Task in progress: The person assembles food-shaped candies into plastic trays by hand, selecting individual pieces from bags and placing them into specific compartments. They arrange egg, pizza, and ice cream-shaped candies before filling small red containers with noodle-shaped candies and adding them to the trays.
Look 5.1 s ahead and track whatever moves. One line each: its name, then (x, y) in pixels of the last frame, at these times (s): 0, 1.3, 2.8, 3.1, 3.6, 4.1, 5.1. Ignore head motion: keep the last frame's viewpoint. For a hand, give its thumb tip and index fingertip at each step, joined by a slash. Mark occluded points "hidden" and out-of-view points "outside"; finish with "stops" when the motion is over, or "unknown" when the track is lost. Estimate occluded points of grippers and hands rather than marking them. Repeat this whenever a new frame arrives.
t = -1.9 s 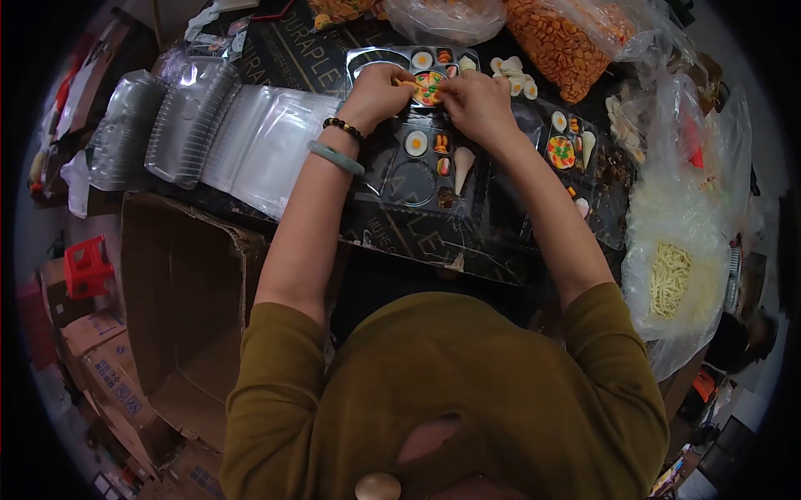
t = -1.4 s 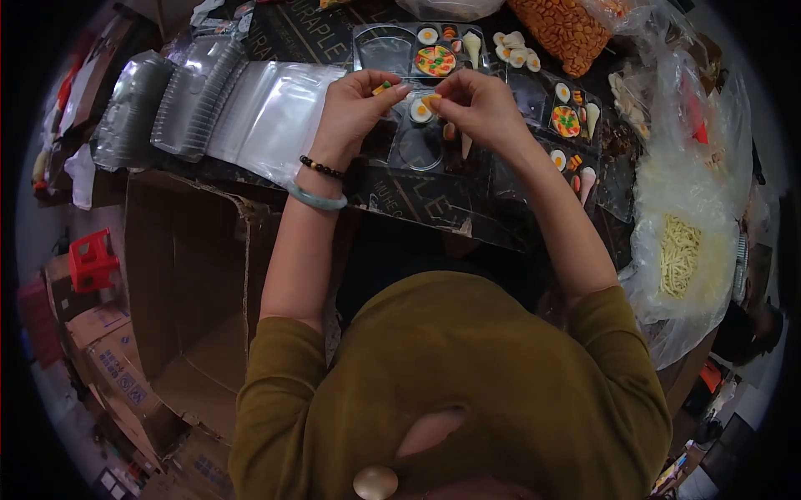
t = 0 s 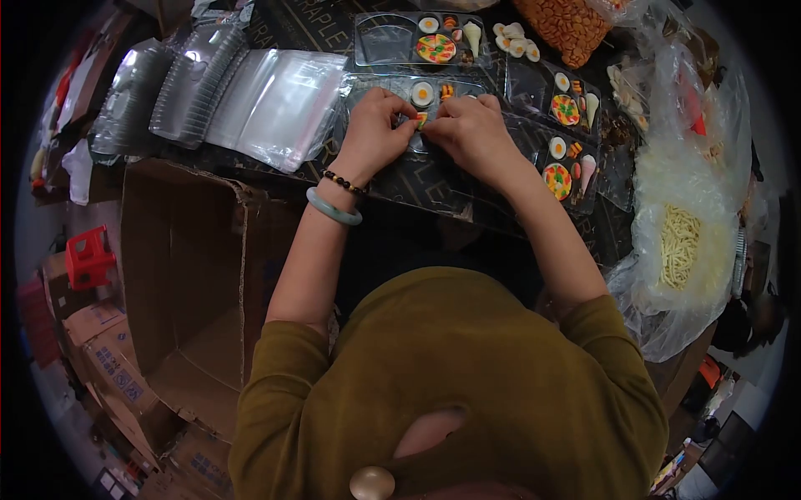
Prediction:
handful of pizza slice candies: hidden hidden hidden hidden outside (428, 113) (429, 120)
left hand: (414, 123)/(412, 115) (398, 128)/(398, 113) outside outside outside (439, 118)/(432, 102) (411, 127)/(407, 117)
right hand: (439, 133)/(440, 134) (416, 123)/(417, 117) (533, 104)/(535, 91) (538, 102)/(540, 89) (530, 63)/(529, 56) (453, 103)/(449, 96) (451, 122)/(449, 112)

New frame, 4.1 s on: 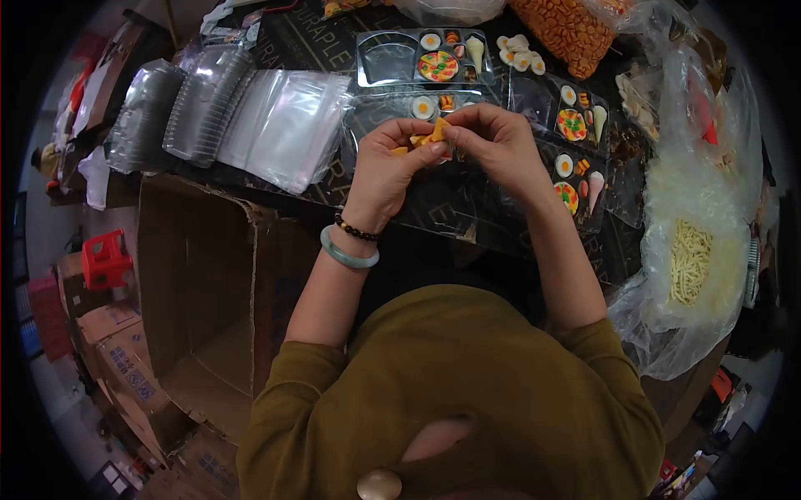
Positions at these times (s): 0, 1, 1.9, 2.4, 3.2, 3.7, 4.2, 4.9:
handful of pizza slice candies: (425, 137) (429, 143) (403, 148) (433, 139) (430, 144) (425, 150) (427, 149) (439, 144)
left hand: (437, 142)/(431, 125) (412, 150)/(409, 140) (420, 150)/(407, 113) (428, 142)/(423, 135) (422, 140)/(425, 128) (416, 145)/(413, 129) (417, 144)/(414, 130) outside/(362, 25)
right hand: (450, 127)/(447, 119) (452, 144)/(450, 134) (423, 147)/(425, 139) (447, 126)/(448, 121) (445, 145)/(447, 140) (447, 149)/(450, 148) (447, 159)/(443, 147) (481, 163)/(482, 150)

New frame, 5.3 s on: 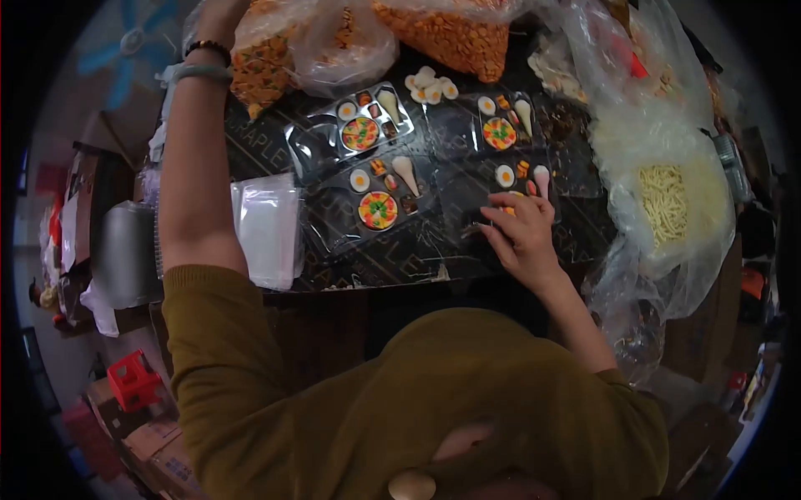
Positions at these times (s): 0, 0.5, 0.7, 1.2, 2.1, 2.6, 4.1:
red fry box with yellow W: hidden hidden hidden hidden hidden (652, 73) (634, 188)
left hand: outside (380, 172)/(350, 148) (360, 173)/(348, 154) (389, 137)/(384, 118) (517, 192)/(522, 161) (570, 197)/(578, 167) (636, 190)/(632, 170)
right hand: (488, 230)/(489, 212) (466, 178)/(461, 149) (466, 183)/(465, 163) (487, 184)/(487, 161) (649, 82)/(653, 81) (664, 87)/(667, 87) (644, 200)/(654, 184)

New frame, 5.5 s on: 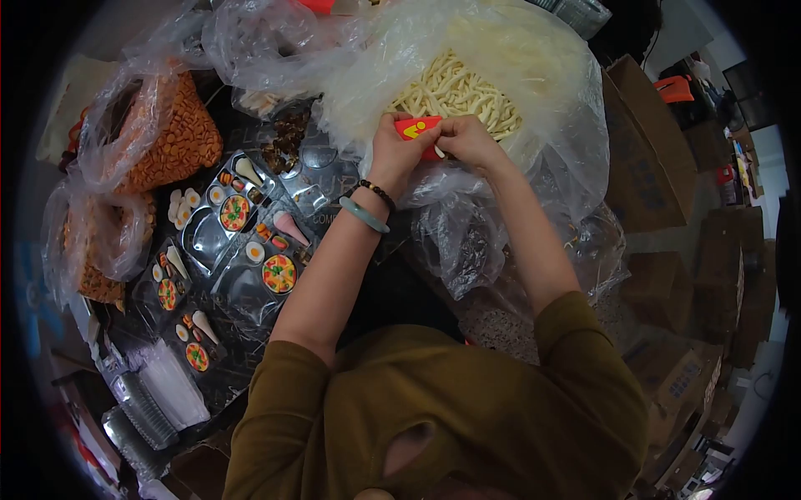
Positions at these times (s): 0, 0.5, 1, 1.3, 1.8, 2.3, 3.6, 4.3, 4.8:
red fry box with yellow W: (419, 136) (408, 130) (408, 133) (404, 138) (368, 158) (261, 230) (194, 293) (208, 226) (201, 238)
handful of pale noodle-shaped candies: hidden (438, 125) (441, 126) (431, 141) hidden hidden (190, 270) hidden hidden
left hand: (433, 130)/(413, 117) (418, 115)/(408, 111) (420, 115)/(421, 113) (415, 121)/(417, 115) (383, 150)/(356, 135) (267, 218)/(251, 213) (184, 285)/(187, 282) (222, 237)/(195, 222) (214, 245)/(187, 223)
right hand: (429, 144)/(422, 138) (448, 123)/(441, 113) (458, 100)/(442, 102) (478, 94)/(475, 85) (388, 166)/(382, 161) (282, 236)/(275, 226) (203, 292)/(202, 288) (207, 106)/(204, 98) (351, 2)/outside

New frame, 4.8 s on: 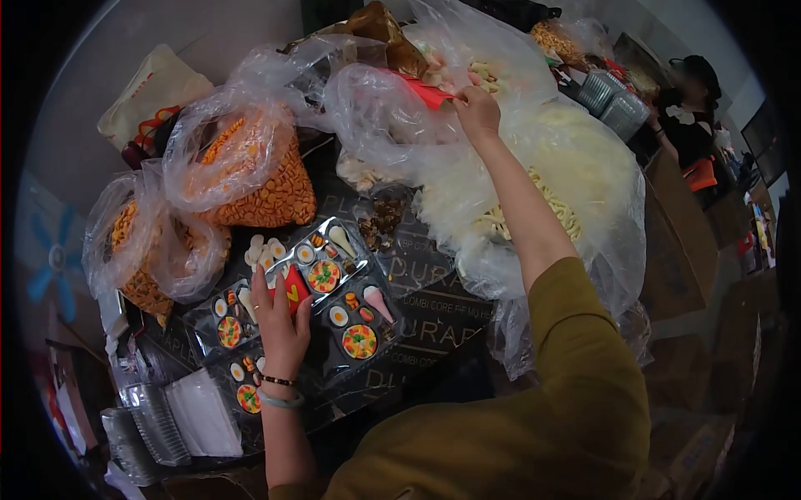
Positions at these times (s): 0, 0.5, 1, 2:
red fry box with yellow W: hidden (435, 93) (449, 109) (467, 197)
left hand: (306, 302)/(281, 275) (382, 301)/(366, 264) (442, 259)/(433, 231) (468, 200)/(454, 188)
right hand: (455, 101)/(459, 98) (454, 97)/(457, 99) (473, 121)/(475, 117) (514, 182)/(517, 169)

